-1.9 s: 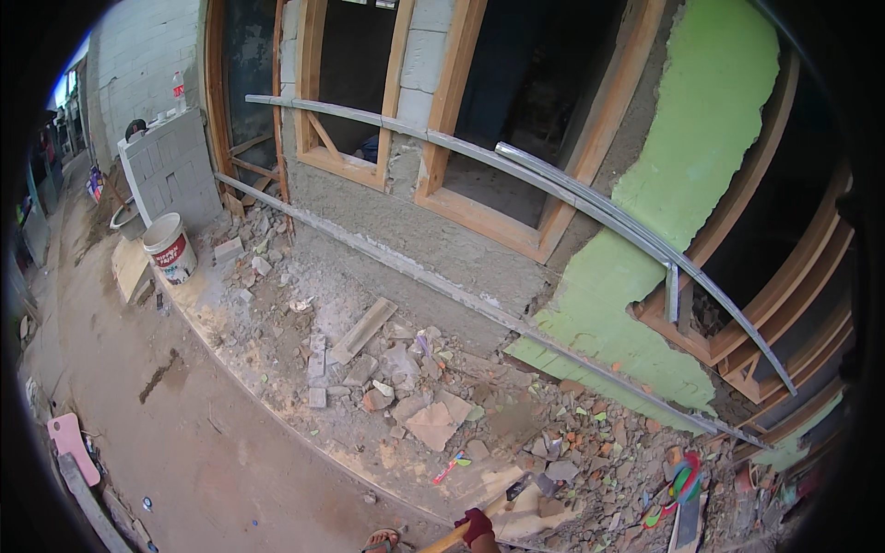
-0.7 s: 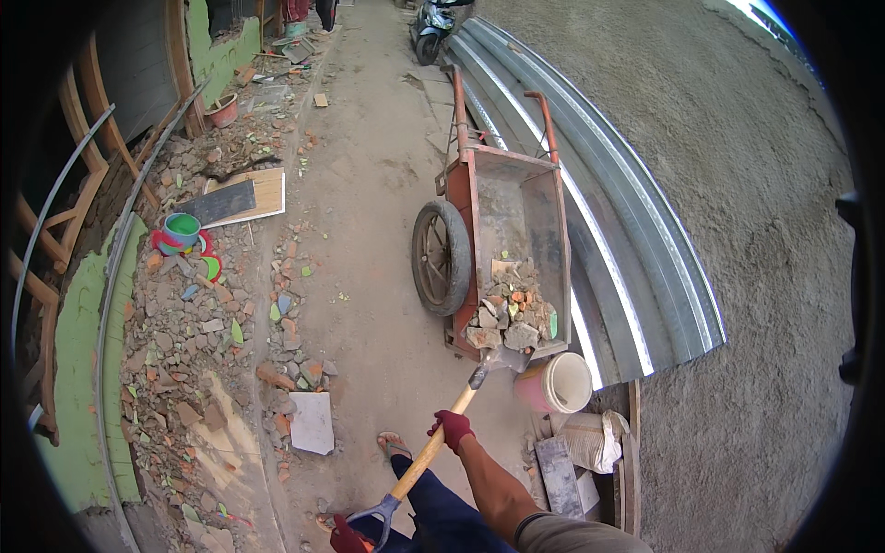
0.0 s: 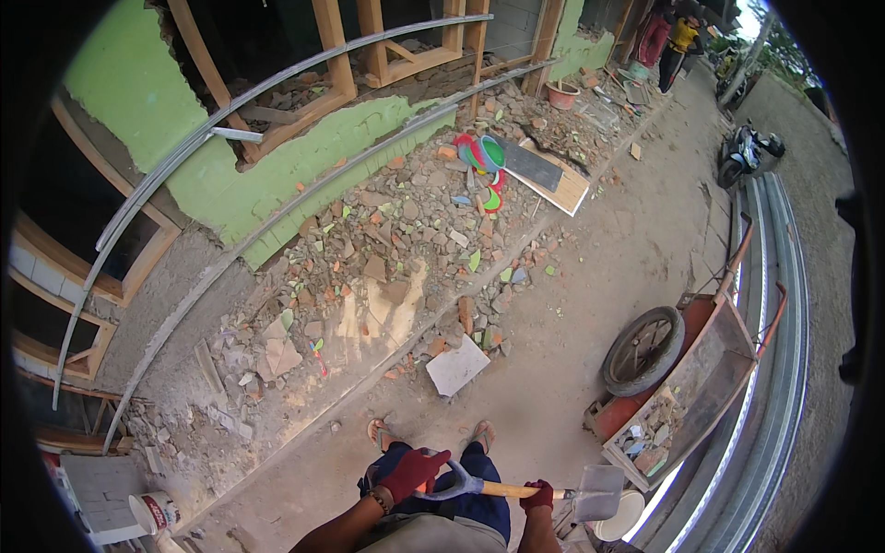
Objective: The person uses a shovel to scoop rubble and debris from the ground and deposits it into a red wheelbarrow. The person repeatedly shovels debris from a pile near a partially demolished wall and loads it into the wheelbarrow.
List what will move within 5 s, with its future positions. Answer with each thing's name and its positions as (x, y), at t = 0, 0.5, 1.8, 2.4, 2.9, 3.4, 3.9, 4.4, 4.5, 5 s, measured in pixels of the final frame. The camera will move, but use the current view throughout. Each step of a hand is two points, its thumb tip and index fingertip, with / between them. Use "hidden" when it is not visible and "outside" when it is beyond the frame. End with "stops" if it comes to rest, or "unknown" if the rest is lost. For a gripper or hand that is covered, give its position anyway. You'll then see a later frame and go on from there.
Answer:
shovel with wooden shaft and blue D-grip: (523, 492) (383, 423) (459, 302) (434, 336) (437, 413) (558, 443) (558, 497) (507, 408) (474, 386) (375, 403)
left hand: (448, 457)/(435, 473) (303, 485)/(310, 487) (430, 389)/(441, 390) (375, 452)/(389, 457) (331, 486)/(346, 497) (413, 450)/(416, 467) (529, 436)/(512, 441) (385, 439)/(390, 456) (367, 461)/(377, 475) (340, 511)/(359, 516)
right hand: (541, 481)/(541, 485) (391, 409)/(392, 414) (451, 299)/(454, 300) (423, 329)/(426, 332) (432, 400)/(433, 402) (551, 435)/(549, 438) (558, 497)/(557, 499) (522, 388)/(523, 394) (474, 371)/(476, 376) (373, 425)/(375, 426)

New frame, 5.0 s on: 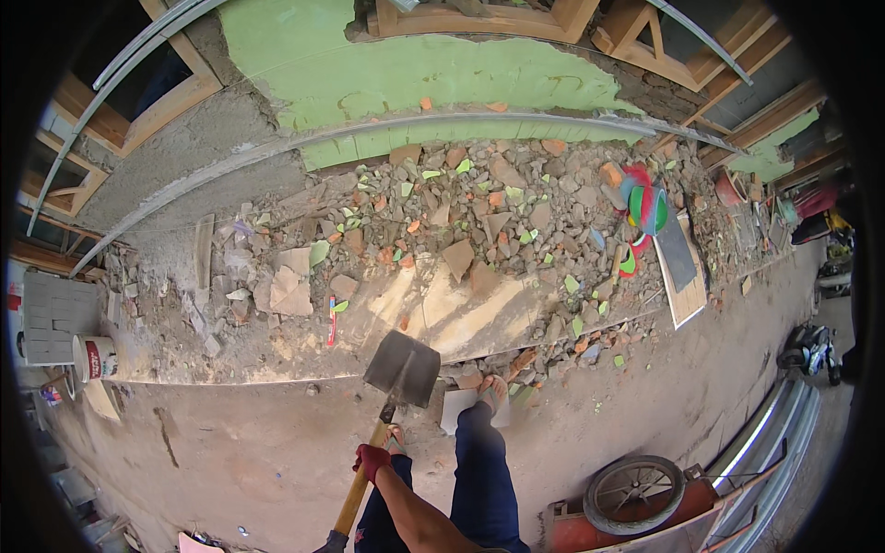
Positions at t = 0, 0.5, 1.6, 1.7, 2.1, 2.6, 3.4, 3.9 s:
shovel with wooden shaft and blue D-grip: (375, 445) (454, 312) (435, 410) (429, 423) (415, 472) (465, 548) outside outside
left hand: outside (364, 425)/(385, 433) (350, 510)/(370, 516) (338, 517)/(359, 524) (272, 522)/(290, 535) (309, 531)/(312, 546) outside (376, 544)/outside
right hand: (358, 450)/(360, 453) (445, 302)/(448, 305) (433, 389)/(436, 392) (430, 400)/(433, 403) (416, 451)/(416, 454) (471, 535)/(467, 536) outside (539, 552)/outside

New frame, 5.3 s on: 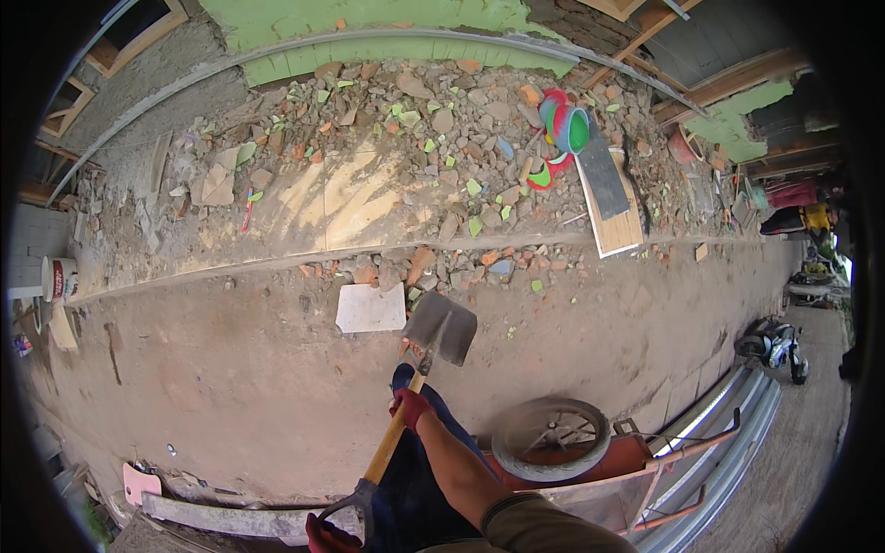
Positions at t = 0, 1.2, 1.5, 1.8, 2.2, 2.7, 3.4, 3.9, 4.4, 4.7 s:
shovel with wooden shaft and blue D-grip: (401, 416) (447, 380) (457, 388) (458, 384) (456, 379) (458, 368) (429, 399) (493, 478) (451, 429) (437, 444)
left hand: (307, 520)/(328, 532) (435, 513)/(452, 512) (449, 521)/(457, 515) (451, 519)/(457, 513) (446, 513)/(449, 506) (438, 498)/(443, 493) (325, 516)/(323, 512) (298, 449)/(310, 456) (314, 525)/(298, 518) outside
right hand: (397, 394)/(400, 401) (435, 368)/(439, 372) (441, 371)/(444, 373) (442, 370)/(446, 372) (441, 361)/(445, 363) (445, 351)/(449, 353) (423, 376)/(427, 381) (529, 462)/(521, 468) (456, 405)/(459, 411) (436, 413)/(440, 418)

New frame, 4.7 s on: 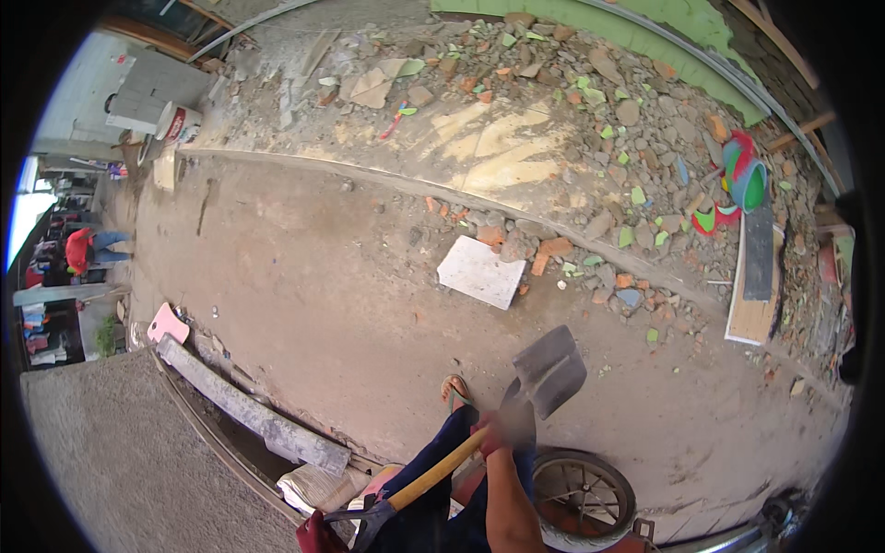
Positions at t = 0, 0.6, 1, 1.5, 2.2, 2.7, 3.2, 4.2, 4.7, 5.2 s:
shovel with wooden shaft and blue D-grip: (469, 445) (534, 448) (563, 436) (542, 443) (577, 389) (575, 381) (609, 398) (628, 482) (713, 425) (718, 432)
left hand: (312, 511)/(326, 527) (420, 549)/outside outside outside (498, 502)/(506, 503) (479, 497)/(493, 499) (517, 524)/(532, 527) (685, 524)/(698, 513) outside (615, 524)/(588, 513)
right hand: (487, 412)/(488, 419) (547, 401)/(549, 409) (563, 406)/(563, 412) (534, 422)/(536, 427) (572, 369)/(574, 371) (573, 362)/(574, 364) (608, 366)/(610, 369) (606, 490)/(601, 477) (696, 299)/(702, 314) (721, 373)/(723, 379)

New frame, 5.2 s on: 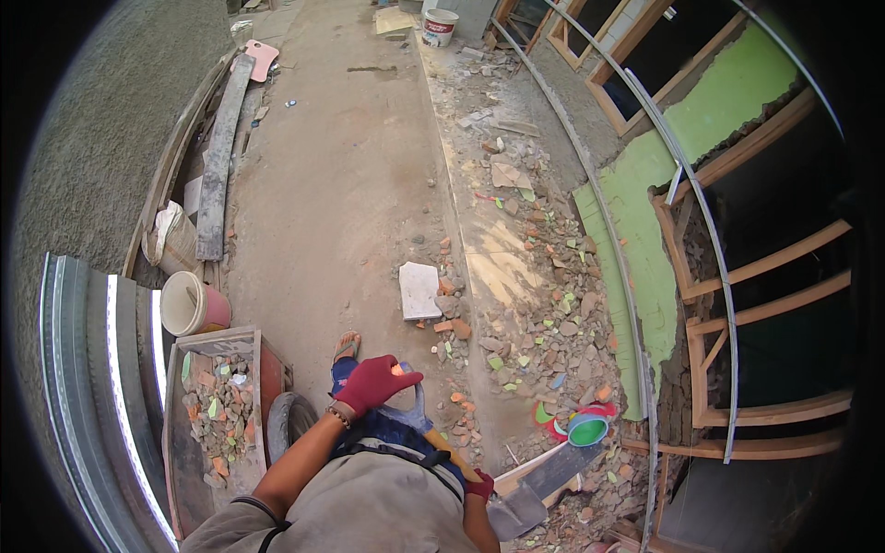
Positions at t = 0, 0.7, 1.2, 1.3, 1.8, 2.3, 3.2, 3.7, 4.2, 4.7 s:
shovel with wooden shaft and blue D-grip: (460, 467) (410, 385) (438, 269) (446, 234) (469, 206) (532, 228) (505, 258) (483, 245) (443, 207) (383, 218)
left hand: (414, 378)/(394, 375) (384, 236)/(367, 246) (381, 176)/(366, 190) (392, 169)/(383, 182) (417, 167)/(419, 181) (488, 210)/(492, 222) (424, 245)/(429, 250) (390, 219)/(392, 227) (346, 165)/(345, 174) (295, 151)/(292, 150)
right hand: (474, 474)/(473, 478) (416, 409)/(412, 413) (450, 303)/(448, 307) (450, 259)/(445, 261) (452, 221)/(442, 220) (522, 235)/(511, 238) (512, 254)/(511, 257) (489, 242)/(488, 245) (452, 209)/(451, 211) (399, 209)/(397, 212)

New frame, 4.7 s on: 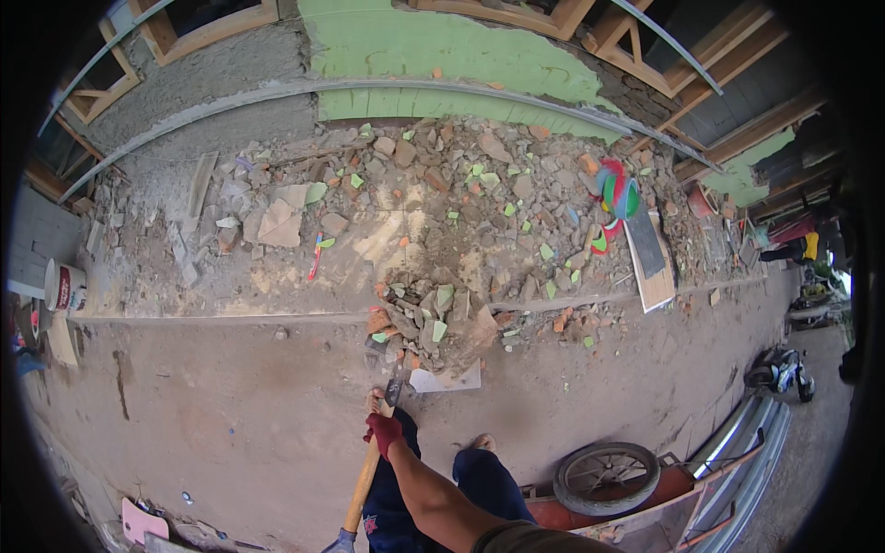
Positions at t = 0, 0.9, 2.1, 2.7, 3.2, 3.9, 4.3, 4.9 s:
shovel with wooden shaft and blue D-grip: (378, 435) (596, 527) (408, 393) (429, 257) (433, 233) (411, 297) (397, 354) (482, 490)
left hand: outside (475, 510)/(475, 506) (322, 515)/(353, 529) (383, 385)/(418, 385) (388, 350)/(409, 349) (344, 443)/(365, 447) (280, 481)/(306, 492) (304, 485)/(314, 507)
right hand: (367, 419)/(371, 419) (614, 525)/(605, 529) (402, 363)/(405, 376) (422, 267)/(426, 281) (423, 218)/(428, 225) (400, 286)/(404, 288) (388, 336)/(392, 341) (478, 474)/(475, 479)

